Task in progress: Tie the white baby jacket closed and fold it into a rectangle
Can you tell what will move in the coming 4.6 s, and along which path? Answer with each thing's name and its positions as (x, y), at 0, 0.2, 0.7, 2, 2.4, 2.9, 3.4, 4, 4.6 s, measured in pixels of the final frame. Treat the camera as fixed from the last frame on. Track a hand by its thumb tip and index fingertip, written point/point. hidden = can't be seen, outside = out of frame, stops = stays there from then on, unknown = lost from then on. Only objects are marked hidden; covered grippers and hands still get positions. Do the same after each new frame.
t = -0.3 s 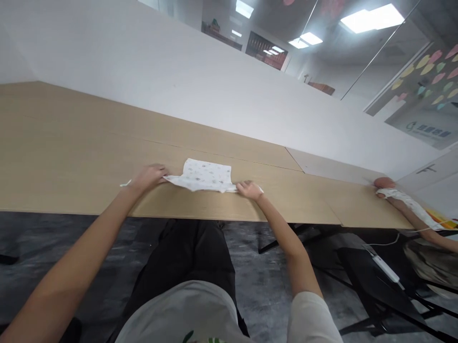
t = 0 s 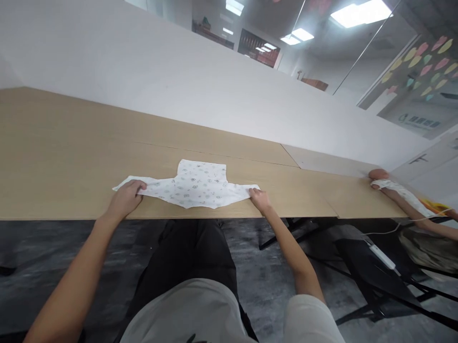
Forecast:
left hand: (139, 193)/(147, 187) (137, 193)/(144, 181) (143, 188)/(145, 182) (133, 185)/(125, 176) (116, 182)/(109, 175) (116, 182)/(106, 175) (133, 184)/(129, 180) (180, 189)/(184, 186) (181, 192)/(183, 186)
right hand: (253, 195)/(250, 193) (262, 194)/(259, 190) unknown

